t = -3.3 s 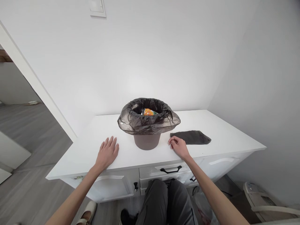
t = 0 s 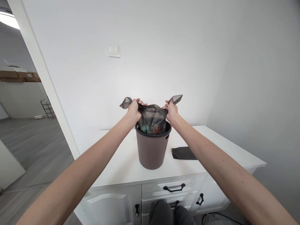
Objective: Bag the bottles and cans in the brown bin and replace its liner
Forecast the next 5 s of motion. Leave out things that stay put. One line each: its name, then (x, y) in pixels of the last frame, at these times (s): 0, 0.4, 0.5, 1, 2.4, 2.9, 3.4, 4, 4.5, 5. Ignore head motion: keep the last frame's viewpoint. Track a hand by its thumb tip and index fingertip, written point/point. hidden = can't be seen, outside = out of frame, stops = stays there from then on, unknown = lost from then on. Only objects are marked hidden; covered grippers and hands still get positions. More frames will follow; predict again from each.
dark bag of bottles and cans: (152, 120) (153, 123) (153, 124) (157, 126) (164, 127) (164, 128) (160, 128) (157, 125) (157, 127) (161, 130)
left hand: (138, 97)/(138, 99) (149, 100)/(145, 106) (151, 103)/(147, 108) (163, 112)/(164, 106) (165, 120)/(160, 129) (166, 124)/(167, 134) (159, 116)/(159, 127) (161, 123)/(161, 121) (151, 111)/(152, 121) (159, 126)/(159, 130)
right hand: (172, 97)/(168, 101) (157, 93)/(156, 104) (149, 108)/(148, 112) (147, 107)/(147, 110) unknown

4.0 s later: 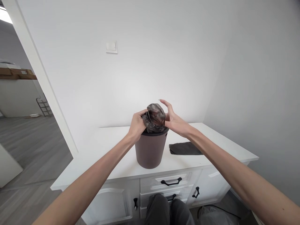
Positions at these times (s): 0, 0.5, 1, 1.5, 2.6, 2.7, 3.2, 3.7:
dark bag of bottles and cans: (154, 121) (154, 123) (158, 126) (154, 128) (150, 124) (151, 124) (147, 125) (148, 127)
left hand: (157, 118)/(157, 117) (148, 106)/(148, 116) (156, 121)/(156, 125) (152, 122)/(150, 130) (152, 111)/(148, 121) (151, 110)/(149, 119) (145, 111)/(144, 115) (139, 108)/(138, 113)
right hand: (156, 125)/(158, 101) (157, 107)/(154, 114) (149, 109)/(149, 115) (151, 122)/(153, 131) (163, 115)/(154, 117) (162, 115)/(153, 118) (162, 121)/(154, 125) (164, 131)/(166, 135)

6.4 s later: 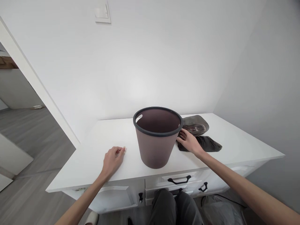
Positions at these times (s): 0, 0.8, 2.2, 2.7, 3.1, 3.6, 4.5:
new dark bin liner: (204, 144) (204, 144) (189, 166) (177, 180) (160, 174) (161, 176) (152, 184)
left hand: (125, 147)/(124, 153) (126, 151)/(125, 157) (128, 159)/(129, 164) (157, 220)/(156, 191) (145, 199)/(144, 204) (145, 204)/(146, 213) (101, 188)/(100, 179)
right hand: (177, 137)/(178, 128) (184, 153)/(187, 145) (190, 185)/(185, 178) (189, 188)/(184, 187) (198, 192)/(200, 176) (158, 204)/(158, 214) (201, 205)/outside

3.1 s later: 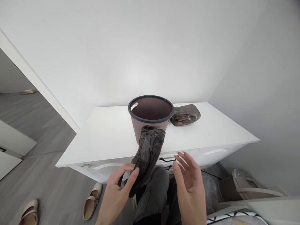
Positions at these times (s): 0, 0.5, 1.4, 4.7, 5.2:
new dark bin liner: (149, 153) (149, 154) (141, 159) (129, 106) (137, 106)
left hand: (136, 170)/(136, 174) (136, 173)/(137, 179) (101, 163)/(99, 157) (63, 45)/(79, 79) (98, 84)/(103, 94)
right hand: (176, 165)/(181, 155) (145, 173)/(145, 179) (175, 171)/(173, 186) unknown

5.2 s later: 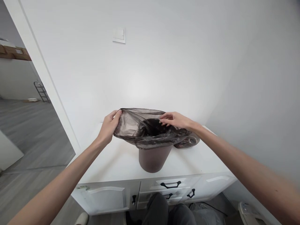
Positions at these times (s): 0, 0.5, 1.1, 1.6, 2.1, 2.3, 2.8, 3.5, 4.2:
brown plastic bin: (154, 150) (154, 150) (154, 150) (154, 150) (154, 145) (154, 145) (197, 148) (217, 149) (220, 149)
new dark bin liner: (149, 128) (151, 131) (156, 135) (154, 144) (152, 144) (152, 145) (197, 146) (219, 146) (223, 146)
left hand: (124, 110)/(124, 116) (131, 133)/(128, 134) (133, 149)/(136, 149) (131, 166)/(137, 157) (123, 155)/(120, 147) (123, 156)/(120, 149) stops
right hand: (159, 123)/(157, 122) (175, 125)/(169, 128) (187, 146)/(186, 148) (185, 160)/(180, 158) (168, 148)/(166, 144) (167, 146)/(170, 147) (218, 154)/(219, 154) (232, 151)/(235, 149) (199, 166)/(198, 158)

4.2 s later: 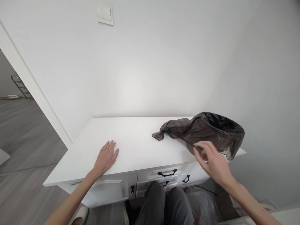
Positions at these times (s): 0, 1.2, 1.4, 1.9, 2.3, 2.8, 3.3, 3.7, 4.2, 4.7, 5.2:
dark bag of bottles and cans: (175, 128) (175, 128) (175, 128) (175, 128) (175, 128) (175, 128) (168, 132) (161, 140) (164, 140) (164, 142) (164, 144)
left hand: (118, 150)/(116, 145) (118, 152)/(117, 144) (119, 151)/(117, 144) (119, 151)/(117, 143) (119, 151)/(117, 143) (119, 151)/(117, 143) (119, 151)/(118, 144) (129, 153)/(131, 148) (157, 153)/(158, 149) (157, 156)/(156, 155) (155, 157)/(155, 157)
right hand: (193, 154)/(192, 147) (173, 147)/(172, 147) (173, 147)/(172, 146) (173, 146)/(172, 146) (169, 142)/(168, 142) (163, 132)/(161, 138) (155, 140)/(156, 145) (155, 150)/(157, 158) (163, 151)/(163, 154) (169, 148)/(170, 148) (178, 147)/(175, 156)

